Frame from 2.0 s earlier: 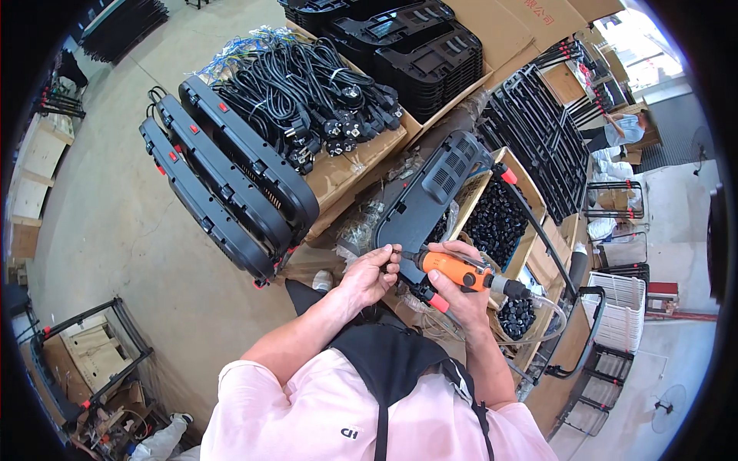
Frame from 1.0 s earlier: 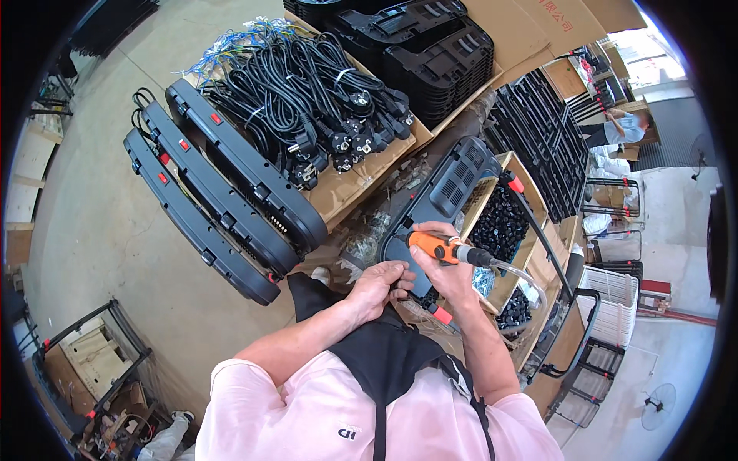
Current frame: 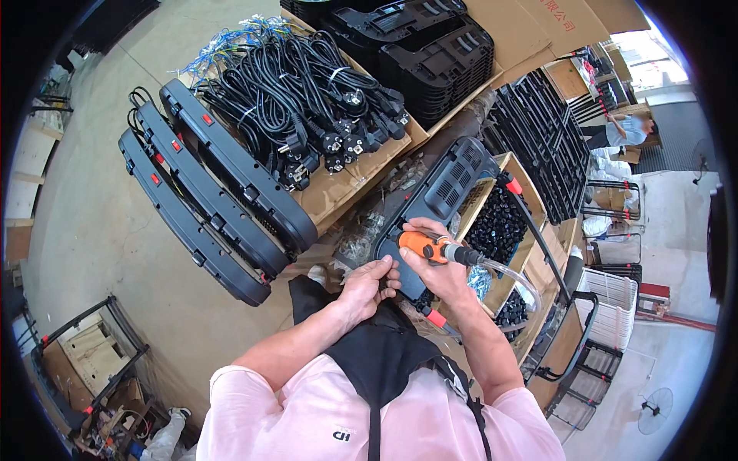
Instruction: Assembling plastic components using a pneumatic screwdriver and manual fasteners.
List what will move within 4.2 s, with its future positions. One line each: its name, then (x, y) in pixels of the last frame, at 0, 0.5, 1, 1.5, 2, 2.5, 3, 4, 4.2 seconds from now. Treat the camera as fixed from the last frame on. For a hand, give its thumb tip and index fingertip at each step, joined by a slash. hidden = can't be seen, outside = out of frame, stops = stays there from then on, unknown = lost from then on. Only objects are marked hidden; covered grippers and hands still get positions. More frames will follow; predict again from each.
orange pneumatic screwdriver: (432, 248) (511, 267) (557, 232) (544, 179) (533, 167) (533, 167) (548, 180) (523, 148) (520, 145)
handful of black screws: (383, 284) (430, 252) (476, 250) (474, 249) (482, 245) (477, 221) (485, 183) (483, 198) (482, 201)
left hand: (388, 258)/(396, 267) (430, 228)/(439, 233) (477, 234)/(485, 240) (478, 234)/(483, 240) (488, 232)/(493, 239) (485, 207)/(489, 210) (483, 163)/(488, 167) (484, 180)/(491, 185) (486, 183)/(491, 186)
right hand: (407, 254)/(415, 227) (484, 270)/(500, 241) (541, 226)/(552, 210) (530, 174)/(537, 163) (519, 168)/(521, 159) (519, 169)/(523, 157) (533, 175)/(539, 160) (505, 149)/(511, 134) (503, 148)/(507, 137)

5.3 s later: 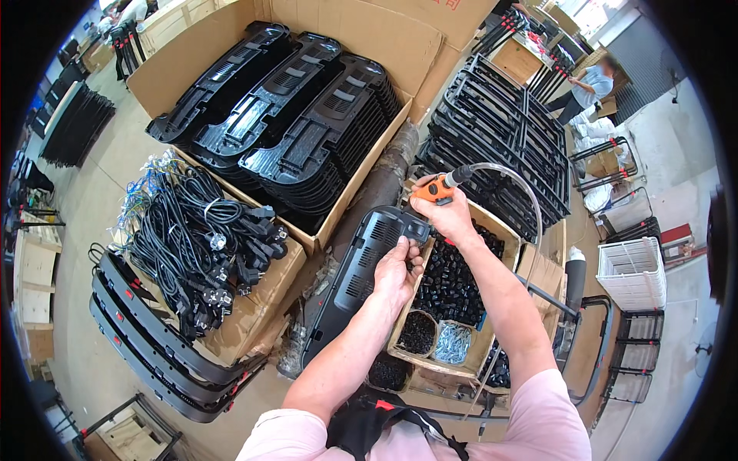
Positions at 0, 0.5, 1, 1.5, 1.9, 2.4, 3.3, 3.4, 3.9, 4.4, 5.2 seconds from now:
orange pneumatic screwdriver: (437, 188) (448, 221) (433, 220) (403, 201) (402, 203) (397, 204) (526, 330) (532, 339) (524, 372) (513, 377) (475, 305)
handful of black screws: (409, 263) (393, 250) (388, 249) (385, 244) (410, 283) (406, 328) hidden hidden hidden hidden hidden
small black plastic caps: hidden hidden hidden hidden hidden hidden hidden hidden hidden (427, 276) (391, 377)
left hand: (402, 237)/(412, 243) (378, 228)/(388, 230) (373, 228)/(383, 229) (375, 227)/(381, 225) (404, 266)/(414, 261) (405, 308)/(417, 308) (408, 376)/(405, 381) (410, 375)/(402, 375) (434, 315)/(427, 309) (428, 281)/(425, 275) (397, 363)/(399, 355)
right hand: (412, 203)/(418, 186) (420, 232)/(427, 201) (405, 232)/(412, 201) (375, 219)/(379, 196) (374, 222)/(377, 202) (369, 222)/(374, 200) (504, 333)/(522, 306) (514, 343)/(532, 317) (517, 373)/(530, 355) (505, 375)/(516, 360) (454, 314)/(452, 311)

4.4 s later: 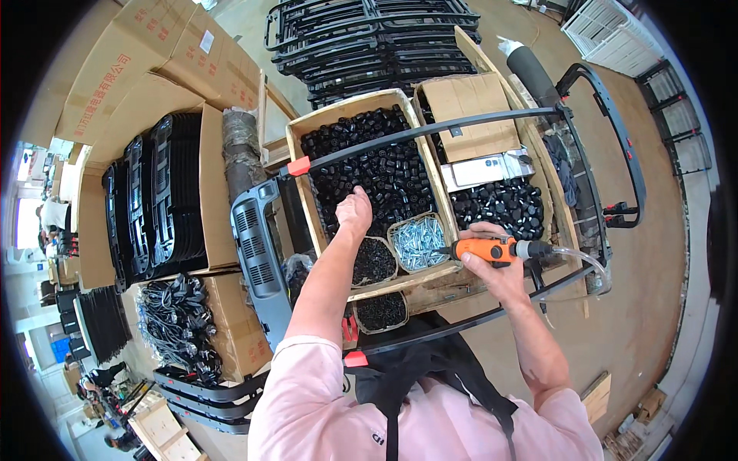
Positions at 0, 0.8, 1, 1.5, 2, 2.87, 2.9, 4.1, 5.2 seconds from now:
orange pneumatic screwdriver: (490, 249) (404, 193) stops
small black plastic caps: (356, 196) (340, 328) (349, 330) (348, 329) (353, 324) (344, 327) (344, 329) (305, 366) (291, 328)
silver screws: hidden hidden hidden (416, 234) (399, 243) (333, 313) (332, 314) hidden (283, 322)
left hand: (360, 200)/(355, 197) (332, 313)/(337, 303) (339, 312)/(349, 305) (339, 311)/(348, 305) (348, 305)/(358, 298) (334, 312)/(347, 311) (333, 312)/(345, 311) (290, 354)/(300, 349) (288, 328)/(299, 319)
right hand: (463, 258)/(473, 227) (403, 211)/(403, 208) (419, 235)/(418, 229) (417, 240)/(420, 237) (399, 240)/(394, 241) (338, 317)/(337, 308) (338, 320)/(335, 310) (274, 327)/(266, 314) (281, 317)/(275, 312)

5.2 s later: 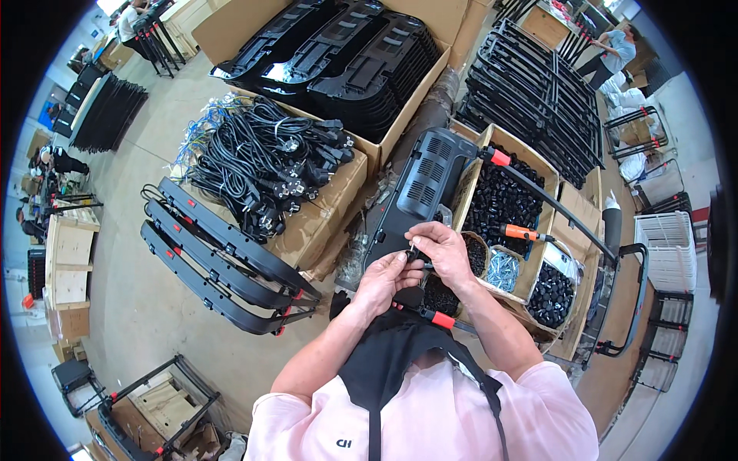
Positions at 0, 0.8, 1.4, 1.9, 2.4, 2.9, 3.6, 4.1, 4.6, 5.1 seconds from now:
orange pneumatic screwdriver: (521, 233) (521, 233) (521, 233) (521, 233) (521, 233) (521, 233) (512, 222) (527, 221) (525, 216) (502, 198)
handful of black screws: hidden hidden hidden hidden (458, 251) (466, 249) (467, 280) (456, 261) (449, 217) (436, 207)
left hand: (402, 254)/(413, 255) (409, 238)/(424, 243) (418, 258)/(430, 261) (440, 261)/(448, 267) (459, 242)/(460, 246) (454, 233)/(465, 237) (473, 263)/(478, 267) (459, 242)/(465, 245) (442, 195)/(453, 198) (427, 186)/(439, 188)
right hand: (416, 240)/(412, 233) (429, 184)/(430, 170) (420, 159)/(422, 147) (467, 258)/(465, 250) (462, 258)/(458, 255) (478, 255)/(473, 241) (495, 219)/(506, 216) (505, 220)/(515, 211) (498, 220)/(510, 196) (479, 204)/(493, 181)

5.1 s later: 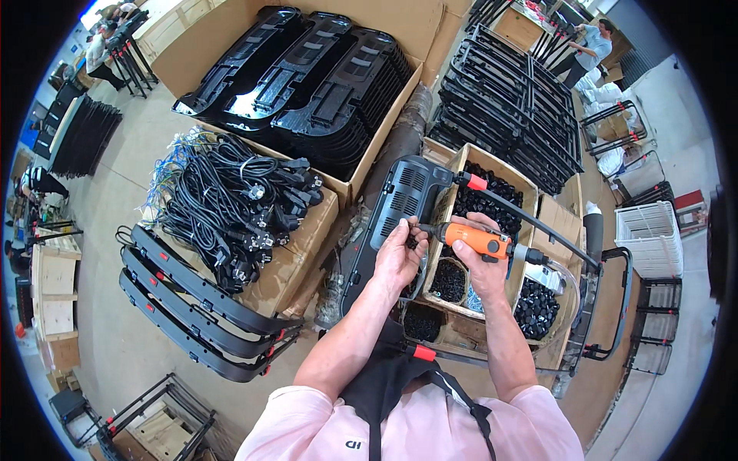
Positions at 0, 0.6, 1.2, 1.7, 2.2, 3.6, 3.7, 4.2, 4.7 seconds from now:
orange pneumatic screwdriver: (480, 241) (463, 217) (435, 169) (429, 163) (416, 156) (441, 188) (434, 184) (409, 176) (441, 197)
handful of black screws: (412, 241) (409, 230) (414, 249) (411, 249) (408, 245) (416, 254) (414, 259) (410, 300) (390, 309)
left hand: (401, 220)/(414, 221) (397, 208)/(412, 207) (413, 224)/(424, 225) (407, 224)/(417, 224) (404, 220)/(414, 221) (410, 233)/(421, 232) (411, 241)/(423, 242) (408, 278)/(422, 283) (388, 288)/(400, 292)
right hand: (456, 244)/(469, 216) (442, 225)/(456, 196) (420, 178)/(431, 154) (414, 175)/(422, 151) (405, 173)/(410, 153) (422, 196)/(434, 170) (418, 193)/(429, 168) (398, 191)/(403, 172) (423, 206)/(432, 175)

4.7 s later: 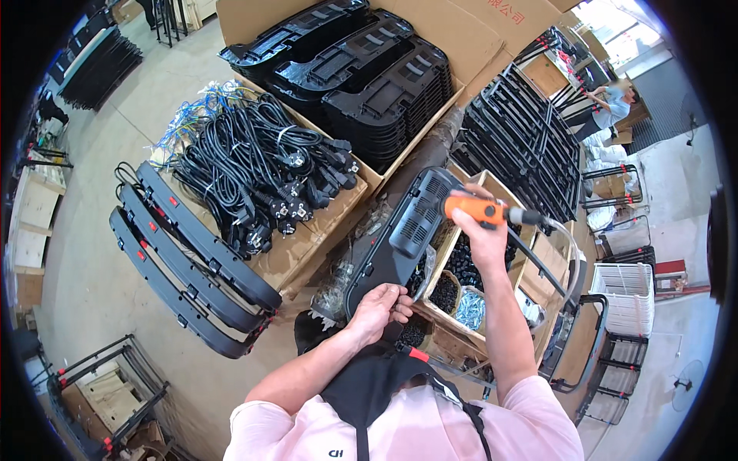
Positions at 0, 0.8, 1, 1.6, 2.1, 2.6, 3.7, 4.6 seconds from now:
orange pneumatic screwdriver: (477, 210) (465, 288) (463, 287) (461, 287) (458, 284) (440, 280) (419, 263) (436, 300)
handful of black screws: (392, 308) (384, 298) (382, 298) (384, 298) (385, 294) (393, 295) (384, 314) (373, 301)
left hand: (395, 286)/(405, 292) (379, 278)/(395, 280) (380, 279)/(395, 281) (383, 278)/(397, 281) (381, 272)/(396, 275) (384, 280)/(400, 280) (384, 293)/(395, 296) (367, 280)/(379, 280)
right hand: (455, 214)/(467, 189) (444, 298)/(451, 266) (442, 296)/(449, 265) (440, 297)/(447, 266) (434, 295)/(443, 263) (416, 286)/(430, 255) (397, 275)/(403, 244) (413, 311)/(423, 277)

